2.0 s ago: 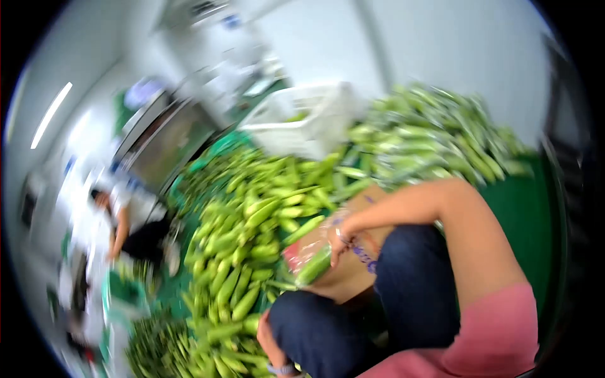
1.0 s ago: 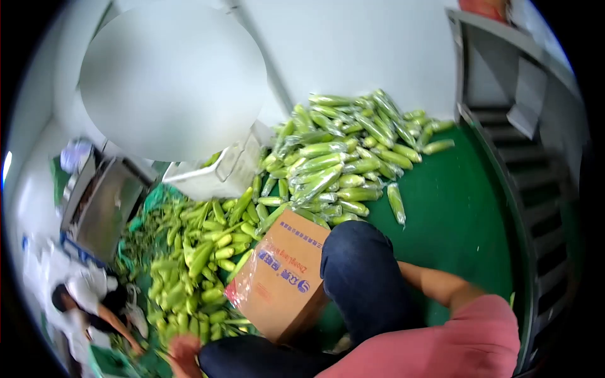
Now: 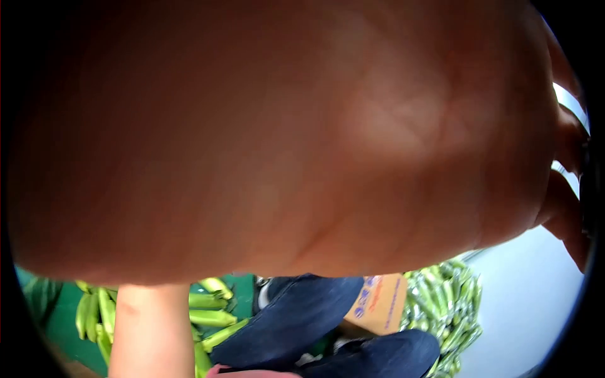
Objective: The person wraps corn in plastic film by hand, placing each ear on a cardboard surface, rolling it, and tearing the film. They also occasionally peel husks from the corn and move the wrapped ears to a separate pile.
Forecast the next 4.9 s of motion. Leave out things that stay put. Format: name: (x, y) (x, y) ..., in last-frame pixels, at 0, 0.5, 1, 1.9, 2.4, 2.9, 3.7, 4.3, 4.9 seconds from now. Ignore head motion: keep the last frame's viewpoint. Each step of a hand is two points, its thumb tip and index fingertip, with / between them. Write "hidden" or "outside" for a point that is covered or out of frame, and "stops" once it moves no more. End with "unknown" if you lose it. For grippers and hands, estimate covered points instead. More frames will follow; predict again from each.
green ear of corn: hidden hidden hidden (341, 183) (367, 248) (392, 307) (370, 219) (376, 268) (372, 270)
strip of corn husk: hidden hidden hidden hidden (358, 239) (354, 217) hidden hidden hidden
clear plastic film: (346, 247) (346, 247) (346, 247) (349, 234) (369, 237) (369, 237) (360, 258) (373, 257) (338, 262)
left hand: (422, 91)/(475, 164) (266, 210)/(267, 217) (287, 157)/(282, 155) (332, 196)/(325, 186) (343, 240)/(347, 238) (350, 212)/(347, 210) (363, 244)/(364, 226) (357, 268)/(368, 255) (322, 262)/(319, 260)
right hand: (377, 345)/(370, 349) (403, 339)/(396, 343) (398, 307)/(395, 310) (364, 226)/(359, 224) (384, 238)/(375, 241) (394, 307)/(387, 298) (384, 283)/(387, 290) (406, 265)/(402, 264) (368, 275)/(374, 262)

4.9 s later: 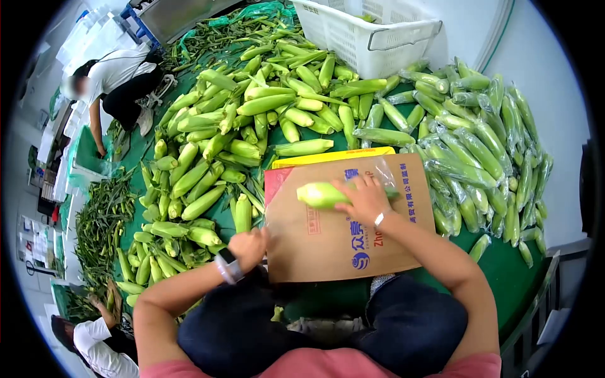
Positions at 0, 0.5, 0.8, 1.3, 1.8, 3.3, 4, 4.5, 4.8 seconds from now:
green ear of corn: (340, 196) (322, 235) (343, 191) (289, 294) (282, 206) (328, 267) (535, 185) hidden hidden
green ear of corn: hidden hidden hidden hidden hidden hidden hidden (213, 183) (332, 161)
clear plastic film: (317, 189) (330, 195) (307, 177) (341, 174) (303, 183) (303, 183) (303, 183) (303, 183) (329, 190)
left hand: (265, 238)/(261, 238) (338, 271)/(335, 246) (338, 216)/(339, 177) (267, 291)/(286, 291) (268, 192)/(287, 191) (325, 257)/(342, 260) (225, 211)/(217, 208) (225, 195)/(222, 190) (312, 182)/(307, 152)
right hand: (338, 208)/(335, 184) (329, 211)/(324, 196) (338, 157)/(342, 144) (349, 172)/(354, 163) (300, 242)/(294, 232) (367, 247)/(362, 235) (512, 206)/(528, 209) (445, 184)/(452, 182) (371, 204)/(380, 207)

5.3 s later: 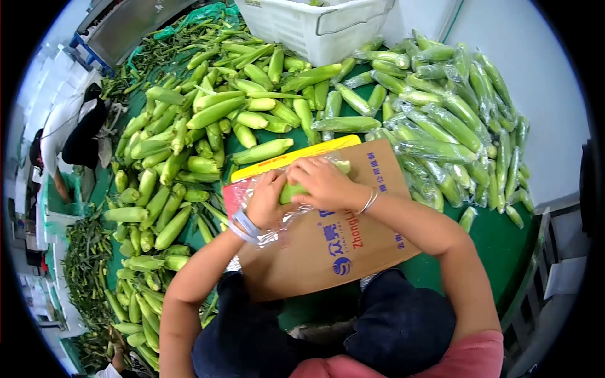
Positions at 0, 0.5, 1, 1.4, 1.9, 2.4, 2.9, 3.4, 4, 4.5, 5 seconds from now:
green ear of corn: (310, 182) (311, 233) (301, 230) (327, 260) (221, 342) (252, 238) (282, 258) (279, 305) (449, 136) hidden hidden
green ear of corn: hidden hidden hidden hidden hidden hidden hidden hidden (178, 264) (182, 260) (213, 173)
clear plastic film: (274, 210) (295, 202) (286, 191) (294, 199) (285, 184) (281, 197) (281, 197) (281, 197) (281, 197) (281, 197) (286, 200)
left hand: (295, 205)/(290, 178) (237, 272)/(235, 279) (325, 256)/(315, 224) (302, 271)/(308, 248) (178, 338)/(234, 333) (239, 240)/(242, 194) (280, 257)/(282, 254) (312, 311)/(317, 289) (192, 284)/(177, 271) (174, 252)/(184, 258) (220, 213)/(202, 182)
right hand: (296, 194)/(286, 179) (317, 251)/(304, 227) (294, 179)/(286, 155) (312, 165)/(312, 160) (317, 188)/(316, 180) (256, 275)/(253, 263) (302, 276)/(313, 243) (310, 314)/(305, 274) (450, 167)/(460, 165) (474, 162)/(480, 156) (339, 212)/(354, 208)

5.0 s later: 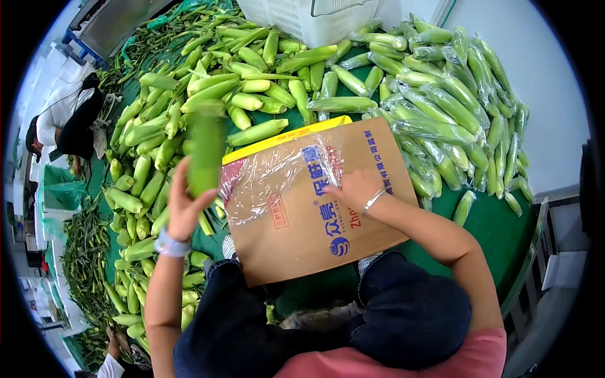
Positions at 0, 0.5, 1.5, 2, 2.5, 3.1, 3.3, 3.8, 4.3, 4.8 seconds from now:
green ear of corn: (205, 151) (309, 175) (297, 234) (323, 168) (223, 260) (219, 217) (251, 222) (307, 223) (326, 255) (506, 97)
clear plastic film: (282, 180) (289, 183) (287, 178) (259, 165) (268, 164) (278, 164) stops
left hand: (213, 192)/(195, 161) (289, 199)/(295, 163) (313, 273)/(308, 252) (301, 191)/(305, 160) (209, 271)/(239, 271) (199, 197)/(184, 191) (216, 200)/(215, 217) (195, 227)/(199, 228) (159, 261)/(167, 257) (182, 229)/(195, 199)
right hand: (336, 190)/(351, 187) (327, 159)/(327, 159) (299, 213)/(292, 199) (311, 142)/(312, 132) (308, 154)/(312, 148) (252, 248)/(251, 229) (286, 237)/(269, 209) (340, 247)/(333, 218) (354, 275)/(355, 250) (488, 105)/(485, 114)

